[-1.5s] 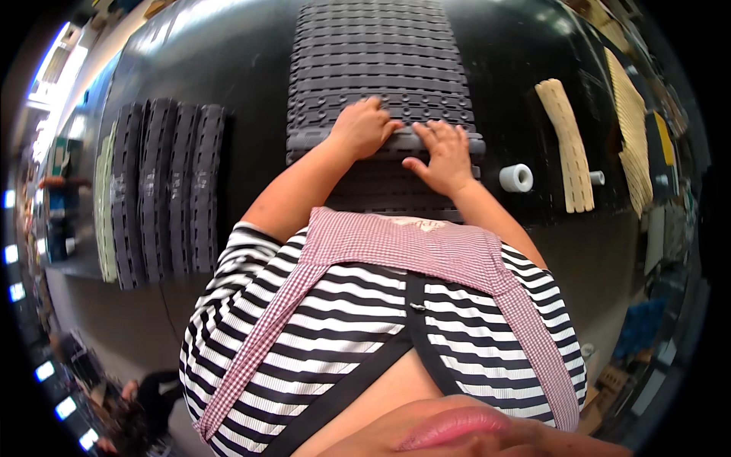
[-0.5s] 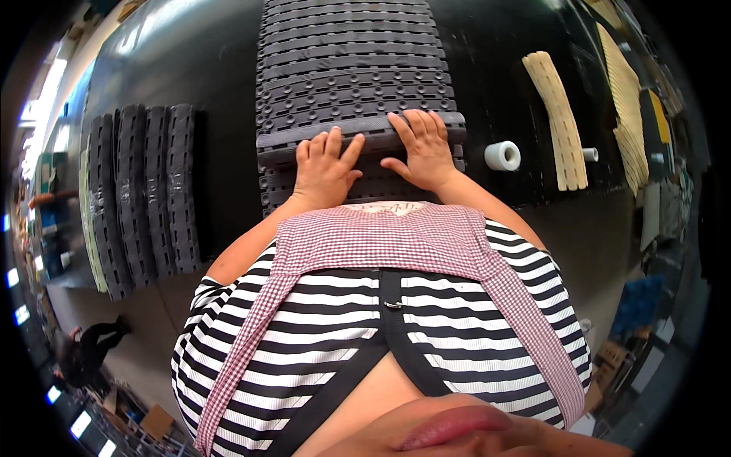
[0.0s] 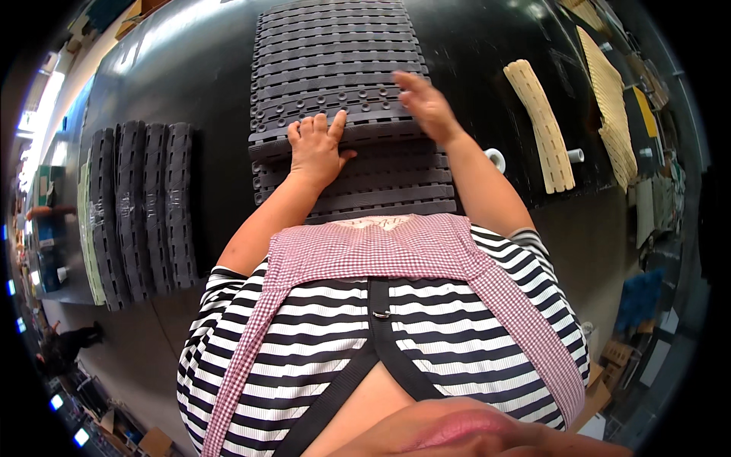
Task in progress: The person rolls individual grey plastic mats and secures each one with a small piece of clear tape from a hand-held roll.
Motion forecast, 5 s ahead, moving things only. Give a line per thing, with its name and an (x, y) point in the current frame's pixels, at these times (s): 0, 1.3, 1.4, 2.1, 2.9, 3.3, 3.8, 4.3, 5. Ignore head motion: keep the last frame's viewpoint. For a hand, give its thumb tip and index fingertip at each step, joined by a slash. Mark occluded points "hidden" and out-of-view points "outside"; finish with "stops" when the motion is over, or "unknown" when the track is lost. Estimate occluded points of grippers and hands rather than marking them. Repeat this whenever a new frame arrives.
roll of clear tape: (495, 160) (349, 127) (356, 128) (356, 146) (342, 96) (339, 36) (364, 178) (347, 64) (363, 62)
grey plastic mat: (348, 129) (344, 138) (347, 139) (348, 140) (334, 77) (329, 51) (344, 129) (332, 77) (330, 45)
left hand: (351, 154)/(342, 114) (343, 137)/(331, 105) (349, 133)/(350, 121) (321, 129)/(316, 115) (328, 79)/(315, 60) (326, 70)/(318, 40) (331, 140)/(329, 113) (322, 97)/(320, 84) (322, 57)/(319, 36)
right hand: (400, 100)/(399, 79) (344, 120)/(339, 118) (345, 124)/(340, 114) (352, 136)/(350, 98) (341, 92)/(332, 76) (338, 37)/(333, 33) (359, 172)/(349, 145) (342, 65)/(335, 58) (354, 66)/(339, 70)

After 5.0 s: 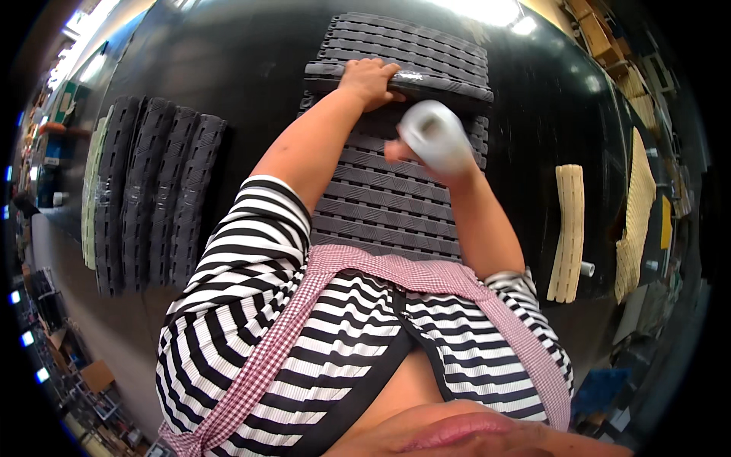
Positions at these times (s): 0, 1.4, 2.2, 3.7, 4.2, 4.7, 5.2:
roll of clear tape: (434, 136) (509, 272) (509, 279) stops
grey plastic mat: (400, 85) (87, 202) stops
grey plastic mat: (388, 137) (388, 137) (395, 164) (386, 160) (381, 173) (381, 170) (385, 160)
left hand: (386, 92)/(390, 67) (264, 228)/(258, 214) (283, 143)/(300, 126) (332, 263)/(343, 247) (340, 236)/(346, 231) (336, 218)/(336, 210) (331, 213)/(334, 202)
right hand: (421, 134)/(404, 130) (506, 273)/(518, 269) (518, 216)/(517, 205) (416, 273)/(420, 263) (418, 249)/(419, 244) (431, 231)/(433, 224) (437, 228)/(437, 217)

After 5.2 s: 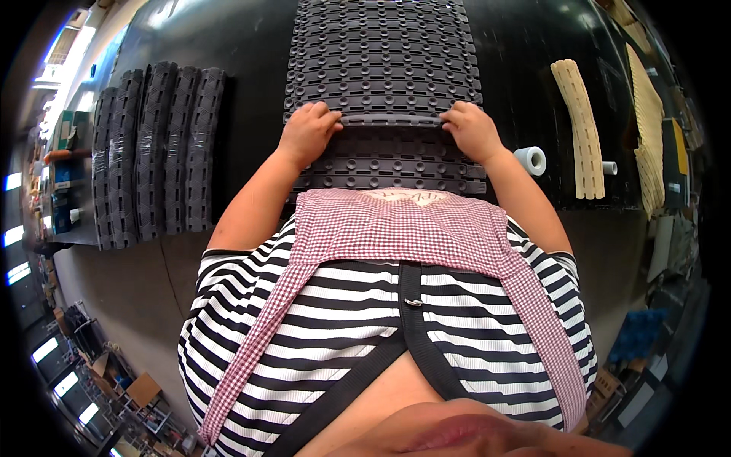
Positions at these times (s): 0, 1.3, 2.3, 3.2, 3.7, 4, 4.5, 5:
grey plastic mat: (385, 82) (384, 37) (388, 74) (380, 40) (384, 35) (388, 110) (392, 124) (390, 122)
left hand: (338, 126)/(339, 115) (370, 49)/(362, 42) (390, 133)/(380, 90) (382, 76)/(389, 35) (363, 58)/(379, 32) (362, 133)/(382, 111) (309, 133)/(302, 119) (315, 118)/(302, 104)
right hand: (446, 127)/(444, 116) (420, 70)/(424, 44) (434, 128)/(438, 87) (401, 71)/(407, 43) (414, 64)/(406, 34) (425, 150)/(421, 113) (481, 149)/(482, 142) (468, 145)/(464, 130)

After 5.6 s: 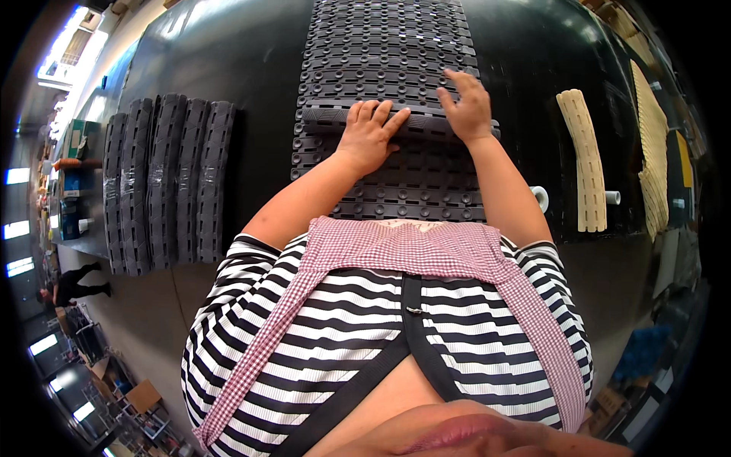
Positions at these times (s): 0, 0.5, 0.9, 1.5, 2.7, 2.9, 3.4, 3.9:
roll of clear tape: (538, 199) (530, 198) (512, 182) (416, 162) (402, 174) (393, 140) (387, 57) (403, 189)
grey plastic mat: (397, 114) (400, 103) (392, 163) (393, 167) (388, 132) (386, 111) (381, 81) (396, 144)
left hand: (395, 145)/(408, 110) (384, 121)/(405, 88) (380, 176)/(399, 155) (410, 170)/(416, 155) (373, 155)/(364, 113) (371, 117)/(361, 93) (380, 102)/(368, 64) (380, 149)/(376, 118)
right hand: (444, 92)/(450, 75) (537, 201)/(530, 181) (509, 169)/(508, 161) (406, 149)/(401, 147) (399, 162)/(392, 146) (392, 132)/(384, 113) (386, 58)/(383, 54) (400, 179)/(393, 155)

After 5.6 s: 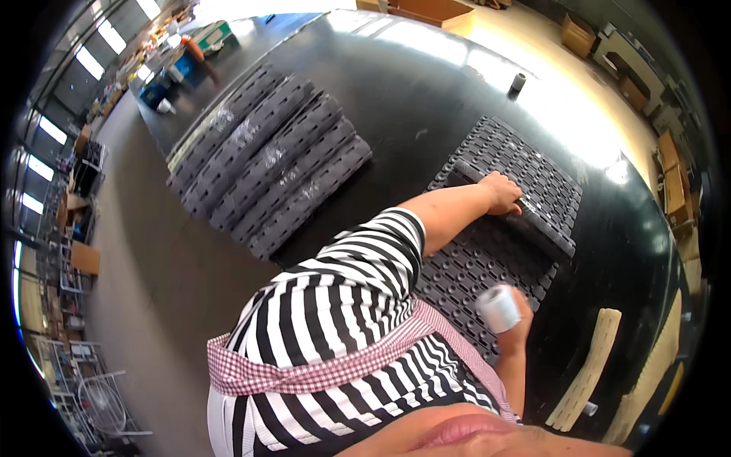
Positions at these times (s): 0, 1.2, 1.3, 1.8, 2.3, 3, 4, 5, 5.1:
roll of clear tape: (498, 308) (540, 376) stops
grey plastic mat: (517, 208) (231, 116) stops
grey plastic mat: (485, 246) (485, 246) (485, 246) (479, 262) (482, 272) (469, 282) (459, 297) (468, 284) (476, 270)
left hand: (520, 215)/(513, 200) (368, 258)/(363, 237) (377, 270)/(372, 248) (377, 272)/(389, 235) (373, 301)/(377, 304) (404, 309)/(422, 302) (404, 304)/(405, 298) (416, 317)/(436, 283) (442, 296)/(454, 255)
right hand: (500, 301)/(498, 292) (489, 372)/(505, 369) (468, 366)/(495, 359) (480, 357)/(496, 345) (475, 384)/(477, 371) (467, 357)/(480, 345) (466, 361)/(477, 352) (461, 351)/(489, 330) (477, 325)/(507, 305)

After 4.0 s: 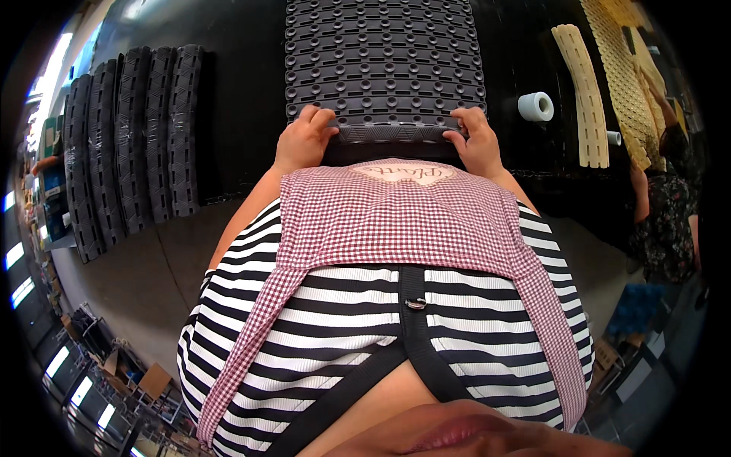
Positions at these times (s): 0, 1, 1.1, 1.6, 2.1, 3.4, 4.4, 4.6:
grey plastic mat: (386, 86) (384, 68) (381, 52) (380, 19) outside (381, 57) (386, 69) (386, 70)
left hand: (335, 131)/(331, 125) (359, 133)/(346, 88) (365, 95)/(341, 52) (352, 16)/(345, 8) (384, 4)/outside (394, 98)/(397, 57) (386, 78)/(394, 43) (388, 88)/(395, 48)
right hand: (447, 136)/(449, 119) (434, 131)/(441, 90) (426, 95)/(437, 56) (423, 59)/(430, 36) (408, 2)/outside (432, 73)/(419, 32) (429, 81)/(425, 46) (432, 89)/(433, 45)

